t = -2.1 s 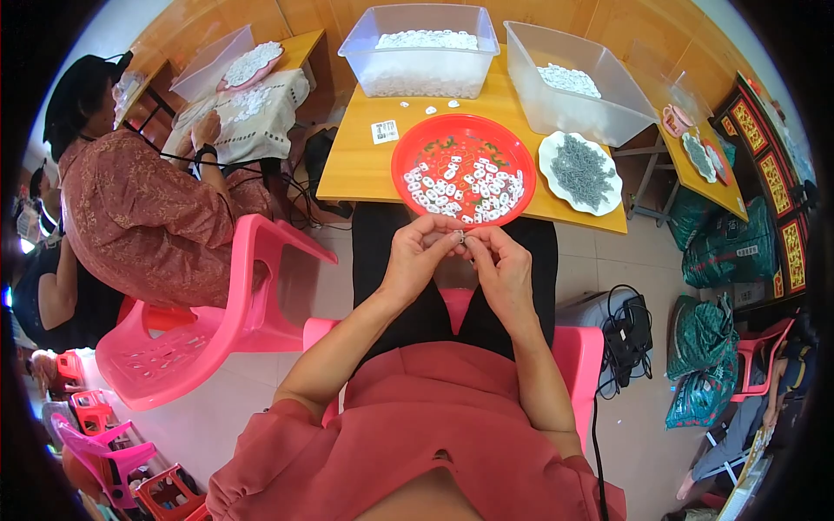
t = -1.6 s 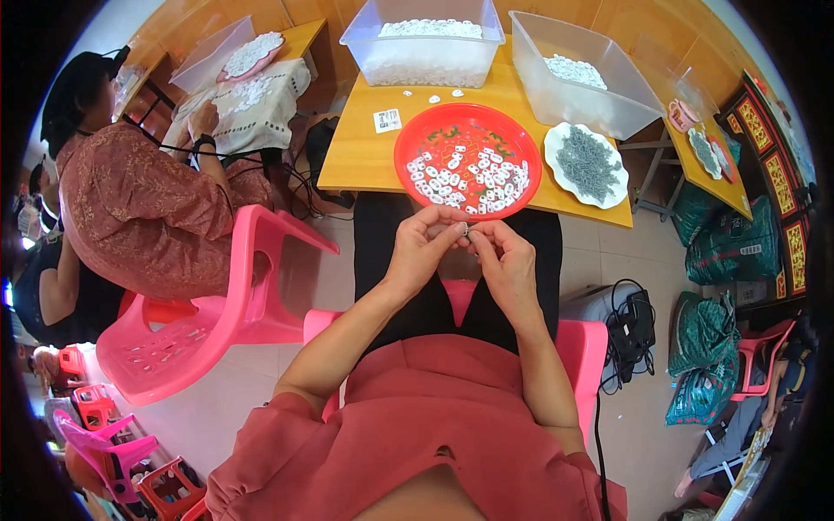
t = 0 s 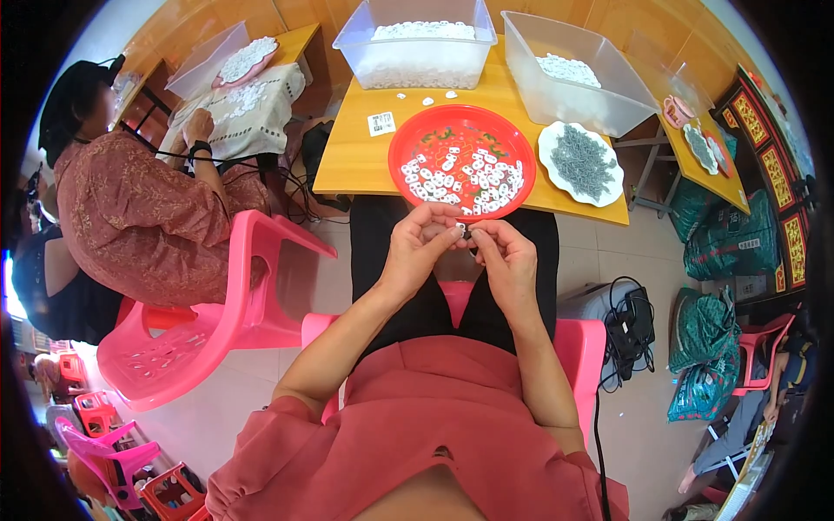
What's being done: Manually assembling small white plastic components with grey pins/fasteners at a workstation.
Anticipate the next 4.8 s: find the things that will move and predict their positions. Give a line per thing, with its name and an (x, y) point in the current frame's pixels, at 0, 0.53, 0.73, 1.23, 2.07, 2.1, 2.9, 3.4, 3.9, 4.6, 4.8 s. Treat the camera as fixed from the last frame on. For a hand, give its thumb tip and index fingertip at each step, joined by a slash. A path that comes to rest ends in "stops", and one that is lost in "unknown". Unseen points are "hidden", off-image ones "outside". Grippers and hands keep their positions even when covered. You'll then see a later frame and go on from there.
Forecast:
small white plastic insert: (461, 229) (461, 232) (460, 230) (455, 231) (475, 239) (475, 238) (465, 238) (458, 214) (451, 193) (488, 132) (487, 128)
left hand: (461, 243)/(462, 225) (461, 247)/(461, 227) (460, 244)/(460, 225) (457, 246)/(452, 224) (475, 258)/(479, 255) (475, 259)/(479, 256) (463, 257)/(468, 256) (457, 228)/(461, 226) (448, 204)/(451, 204) (484, 142)/(488, 141) (485, 138)/(487, 136)
right hand: (480, 243)/(475, 240) (476, 248)/(472, 245) (476, 248)/(471, 245) (470, 246)/(467, 244) (497, 259)/(496, 259) (496, 261)/(495, 260) (479, 259)/(472, 262) (535, 170)/(534, 173) (495, 148)/(499, 144) (493, 124)/(490, 119) (497, 136)/(496, 132)

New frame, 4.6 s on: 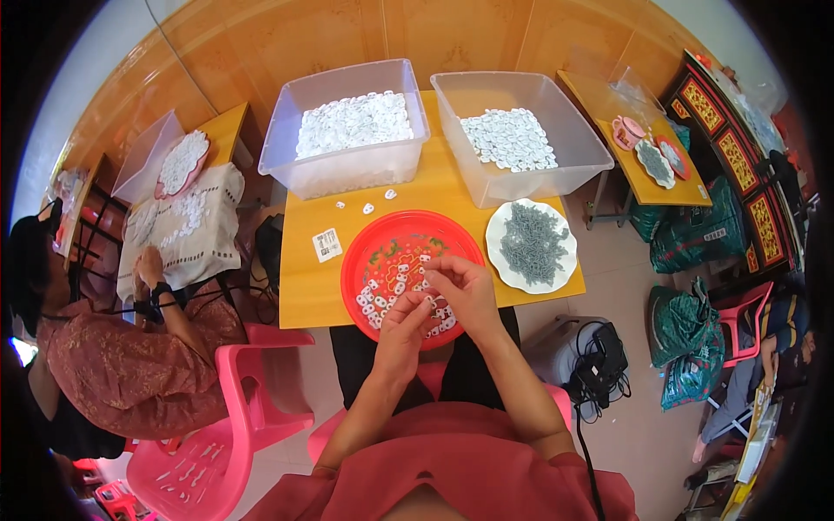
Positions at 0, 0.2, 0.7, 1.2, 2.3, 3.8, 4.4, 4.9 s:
small white plastic insert: (429, 298) (428, 291) (413, 289) (421, 293) (426, 293) hidden hidden hidden
white two-hole plastic cord lock shell: (425, 270) (428, 279) (425, 279) (427, 283) (431, 284) (424, 299) (430, 301) (425, 296)
left hand: (427, 312)/(430, 308) (427, 306)/(429, 300) (411, 302)/(413, 296) (420, 308)/(417, 303) (426, 308)/(424, 305) (430, 313)/(437, 299) (426, 313)/(437, 299) (420, 310)/(433, 295)
right hand: (433, 286)/(430, 276) (439, 296)/(438, 289) (438, 289)/(437, 278) (442, 294)/(441, 284) (443, 297)/(445, 285) (438, 311)/(464, 317) (444, 302)/(434, 312) (430, 315)/(433, 307)

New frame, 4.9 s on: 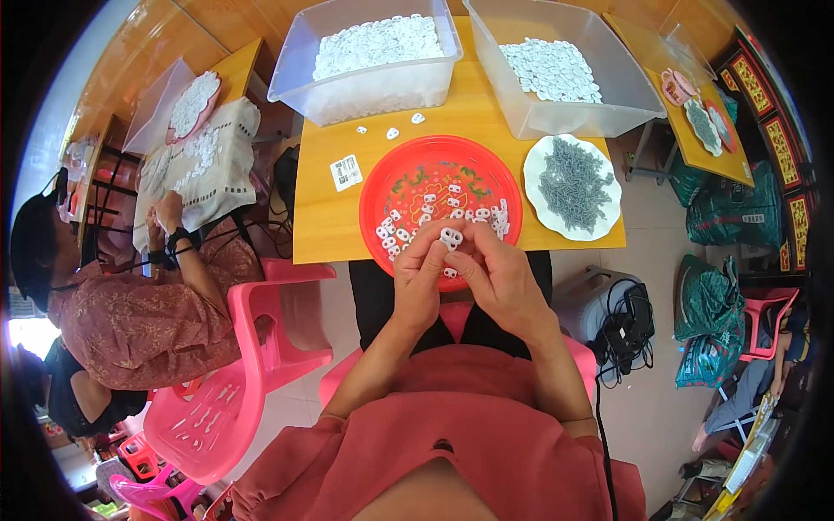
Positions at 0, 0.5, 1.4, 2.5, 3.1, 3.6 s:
white two-hole plastic cord lock shell: (451, 238) (447, 248) (446, 257) (444, 246) hidden hidden
left hand: (445, 254)/(462, 237) (433, 256)/(462, 242) (431, 266)/(460, 250) (444, 264)/(460, 272) (515, 233)/(510, 223) (492, 288)/(493, 270)
right hand: (456, 264)/(460, 253) (446, 272)/(462, 264) (447, 281)/(457, 269) (468, 343)/(476, 345) (497, 335)/(511, 338) (496, 334)/(515, 340)

